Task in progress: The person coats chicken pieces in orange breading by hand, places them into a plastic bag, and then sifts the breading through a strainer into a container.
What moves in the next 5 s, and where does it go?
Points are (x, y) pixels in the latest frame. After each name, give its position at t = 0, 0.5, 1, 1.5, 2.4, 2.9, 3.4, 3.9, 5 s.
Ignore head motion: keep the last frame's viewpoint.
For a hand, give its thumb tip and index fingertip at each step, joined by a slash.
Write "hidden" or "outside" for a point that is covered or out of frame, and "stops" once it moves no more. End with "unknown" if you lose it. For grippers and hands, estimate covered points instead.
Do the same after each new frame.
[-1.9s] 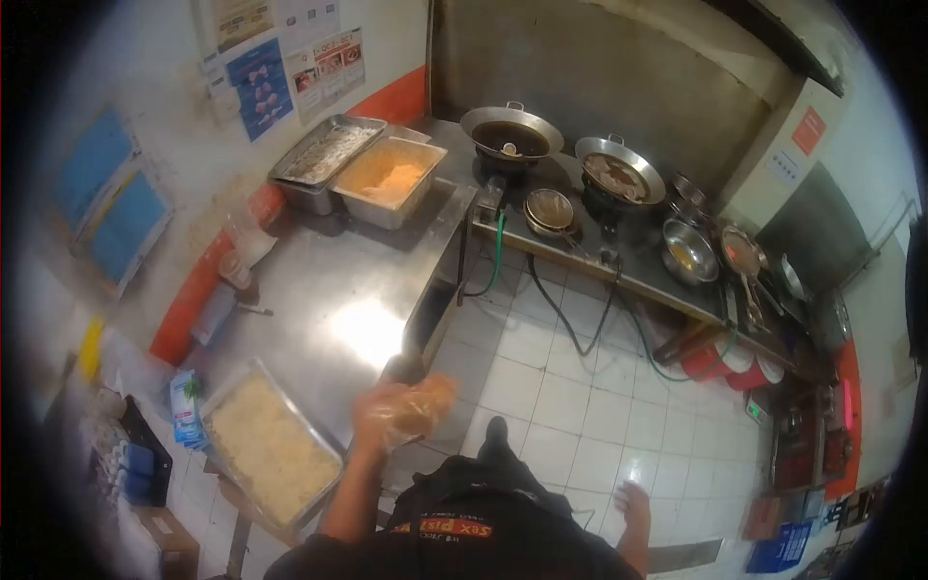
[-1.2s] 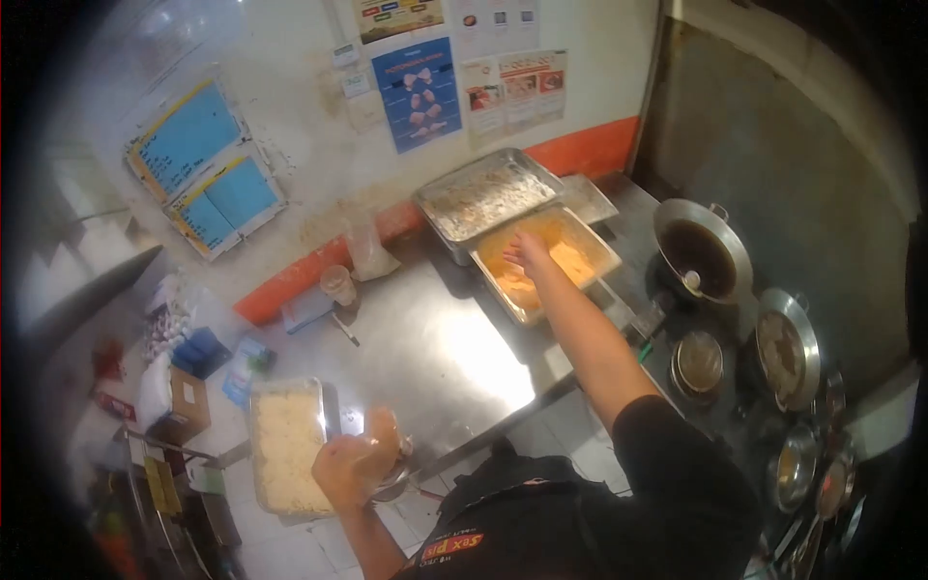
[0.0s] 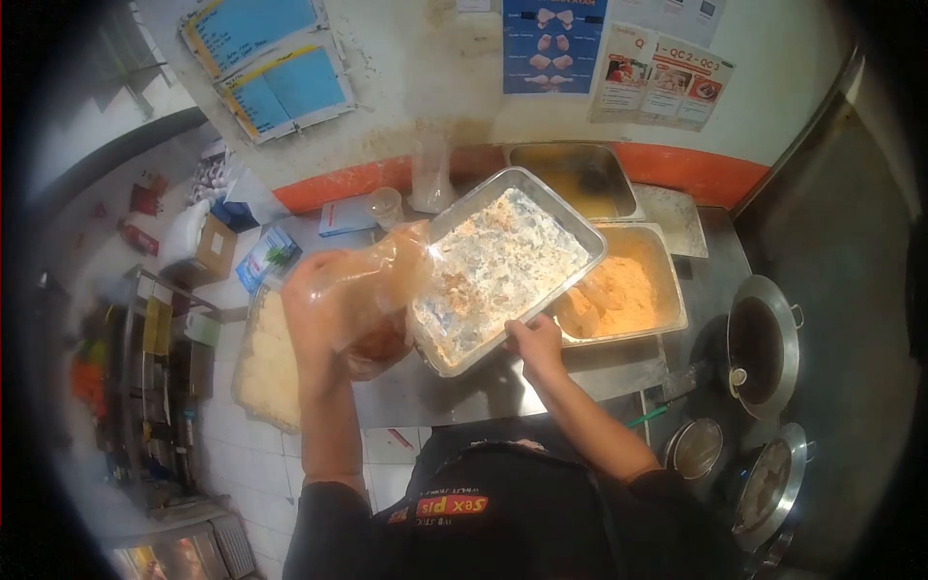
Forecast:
plastic bag of raw chicken: (377, 302) (351, 283) (407, 268) (437, 276) (448, 278) stops
shallow flour-crusted metal tray: (500, 270) (470, 281) (429, 334) (416, 325) stops
breading-stained plastic glove: (592, 290) (592, 290) (592, 290) (592, 290) (592, 290) (617, 246) (637, 264) (624, 288) (625, 284)
left hand: (350, 272)/(351, 259) (315, 267)/(312, 254) (394, 248)/(387, 244) (481, 269)/(476, 258) (441, 453)/(451, 456) (477, 409)/(474, 409) (622, 263)/(621, 258) (599, 258)/(596, 258) (613, 273)/(610, 274)
right hand: (508, 323)/(515, 326) (492, 326)/(497, 329) (471, 347)/(475, 350) (470, 336)/(472, 332) (593, 273)/(602, 269) (633, 251)/(633, 249) (658, 259)/(657, 257) (646, 280)/(647, 278) (636, 272)/(636, 278)

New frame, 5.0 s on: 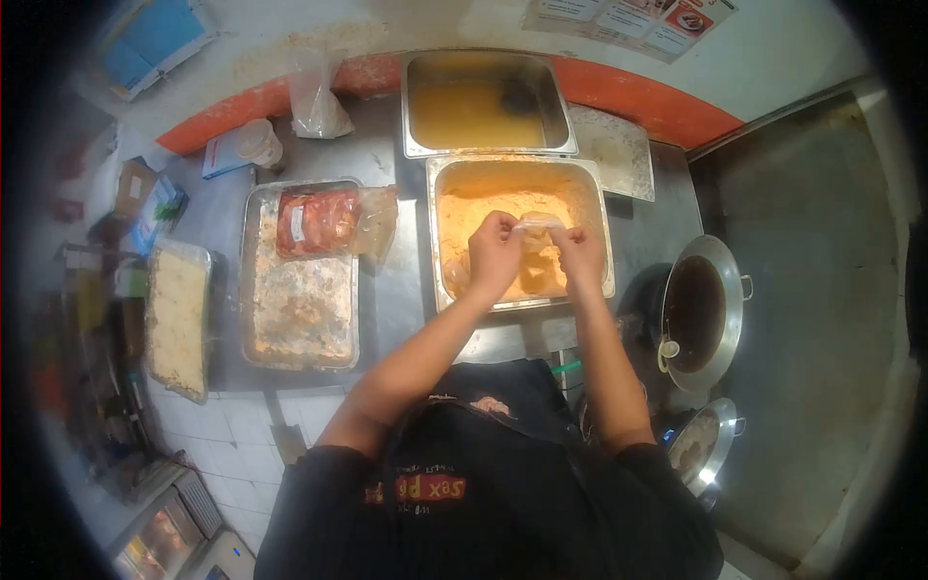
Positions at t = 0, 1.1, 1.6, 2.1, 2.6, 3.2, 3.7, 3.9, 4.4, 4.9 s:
breading-stained plastic glove: (536, 241) (544, 236) (494, 233) (363, 272) (242, 415) (147, 407) hidden hidden hidden hidden
breading-stained plastic glove: (461, 275) (461, 275) (461, 275) (482, 229) (230, 409) (145, 409) hidden hidden hidden hidden
left hand: (520, 229)/(516, 230) (517, 217)/(525, 213) (483, 217)/(495, 208) (335, 271)/(343, 258) (228, 418)/(215, 393) (147, 415)/(147, 412) (158, 351)/(151, 343) (209, 415)/(208, 411) (230, 459)/(255, 462) (230, 168)/(233, 138)
right hand: (555, 227)/(555, 231) (574, 228)/(569, 231) (547, 228)/(546, 210) (497, 237)/(493, 236) (237, 403)/(240, 402) (203, 447)/(202, 434) (214, 449)/(218, 433) (219, 447)/(222, 430) (243, 405)/(246, 391) (350, 321)/(354, 305)

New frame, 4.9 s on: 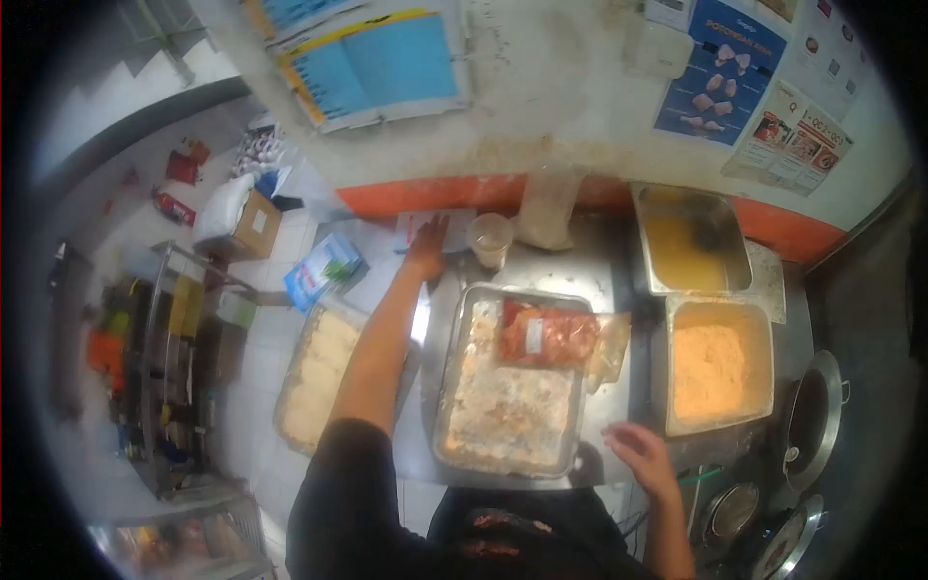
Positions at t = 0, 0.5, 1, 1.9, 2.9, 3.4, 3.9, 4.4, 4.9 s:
blue packet of disposable gloves: (438, 231) (421, 239) (403, 247) (453, 488) (447, 495) (444, 477) (449, 486) (460, 500) (452, 493)
left hand: (437, 251)/(445, 220) (422, 263)/(425, 226) (374, 262)/(380, 241) (448, 485)/(455, 474) (442, 485)/(437, 473) (424, 466)/(430, 453) (457, 488)/(462, 461) (456, 475)/(461, 464) (462, 492)/(464, 474)
right hand: (614, 445)/(612, 429) (636, 450)/(635, 434) (603, 477)/(608, 457) (478, 516)/(464, 505) (467, 515)/(470, 512) (486, 514)/(487, 503) (480, 513)/(489, 505) (521, 536)/(531, 523) (498, 523)/(502, 516)

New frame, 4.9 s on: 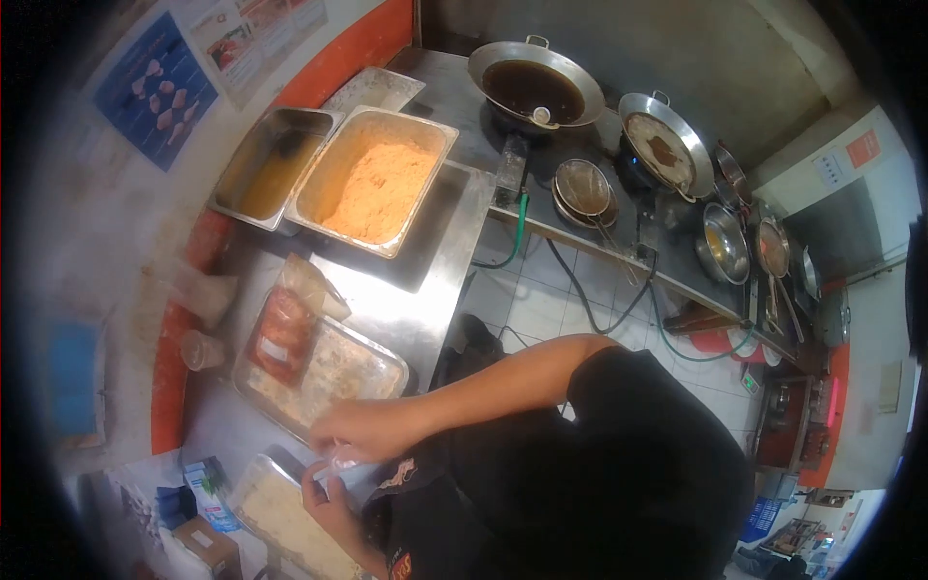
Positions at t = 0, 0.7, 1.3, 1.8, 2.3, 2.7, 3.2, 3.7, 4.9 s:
blue packet of disposable gloves: (342, 484) (336, 494) (349, 498) (345, 502) (346, 503) (346, 506) (346, 505) (346, 502) (314, 507)
clean clear plastic glove: hidden hidden hidden hidden hidden hidden (292, 491) (291, 480) (238, 395)
left hand: (335, 478)/(328, 467) (300, 497)/(295, 490) (309, 491)/(308, 491) (308, 492)/(303, 494) (311, 490)/(301, 490) (309, 491)/(292, 483) (302, 490)/(293, 480) (300, 484)/(294, 478) (302, 500)/(286, 501)
right hand: (340, 468)/(341, 461) (293, 478)/(291, 467) (298, 478)/(295, 478) (296, 480)/(291, 478) (297, 486)/(296, 484) (292, 486)/(289, 483) (287, 484)/(285, 480) (283, 477)/(286, 475) (199, 333)/(196, 326)

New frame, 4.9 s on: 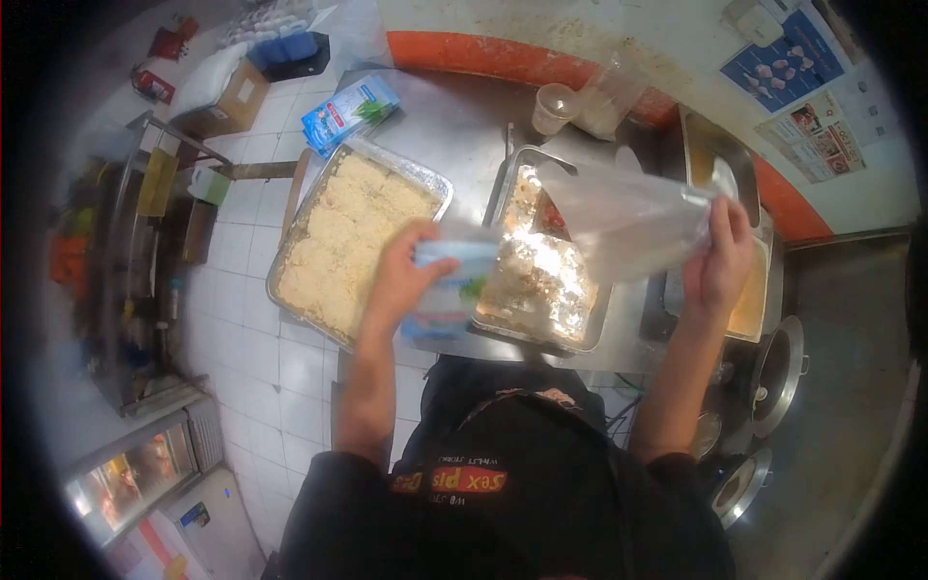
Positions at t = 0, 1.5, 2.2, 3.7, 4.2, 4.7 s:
blue packet of disposable gloves: (448, 286) (516, 113) stops
clean clear plastic glove: (631, 220) (649, 352) (673, 333) (655, 336) (656, 340) (660, 343)
clean clear plastic glove: (631, 220) (659, 354) (654, 303) (675, 299) stops
left hand: (456, 271)/(442, 245) (661, 339)/(657, 330) (644, 272)/(635, 267) (651, 327)/(647, 323) (655, 332)/(652, 327) (656, 337)/(648, 337)
right hand: (718, 205)/(716, 195) (650, 346)/(652, 338) (688, 340)/(685, 336) (661, 353)/(661, 345) (659, 354)/(659, 344) (675, 348)/(670, 349)

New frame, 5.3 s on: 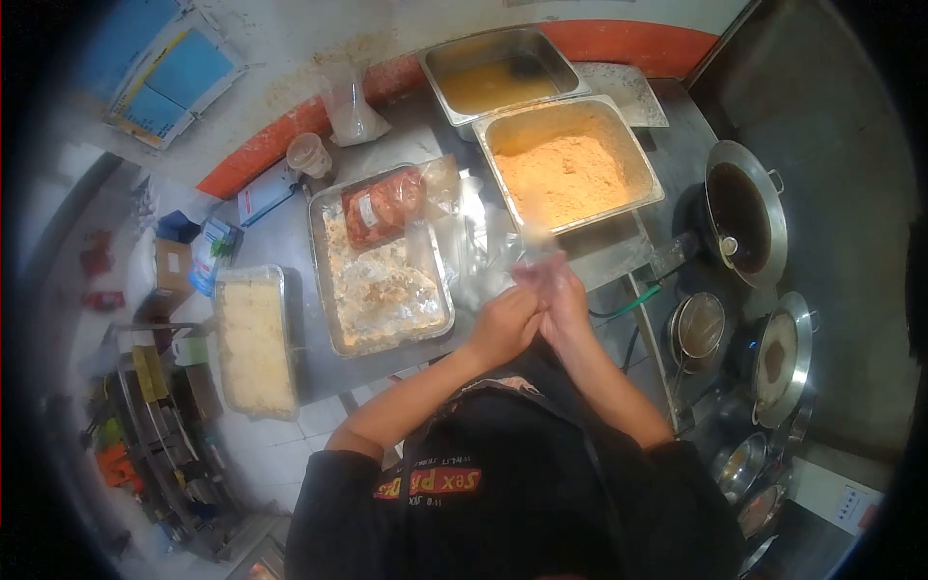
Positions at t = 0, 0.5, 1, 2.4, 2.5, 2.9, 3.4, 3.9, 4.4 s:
clean clear plastic glove: (438, 244) (438, 244) (429, 248) (454, 289) (456, 287) (461, 283) (452, 276) hidden hidden
left hand: (541, 313)/(537, 308) (566, 336)/(560, 332) (412, 239)/(395, 229) (458, 283)/(458, 282) (461, 287)/(458, 285) (453, 296)/(437, 299) (449, 274)/(455, 263) (409, 260)/(457, 233) (393, 242)/(410, 216)
right hand: (552, 259)/(537, 247) (614, 241)/(562, 205) (597, 231)/(573, 209) (468, 291)/(463, 280) (468, 292)/(466, 285) (483, 285)/(487, 290) (457, 317)/(462, 311) (460, 327)/(458, 322) (463, 315)/(466, 311)

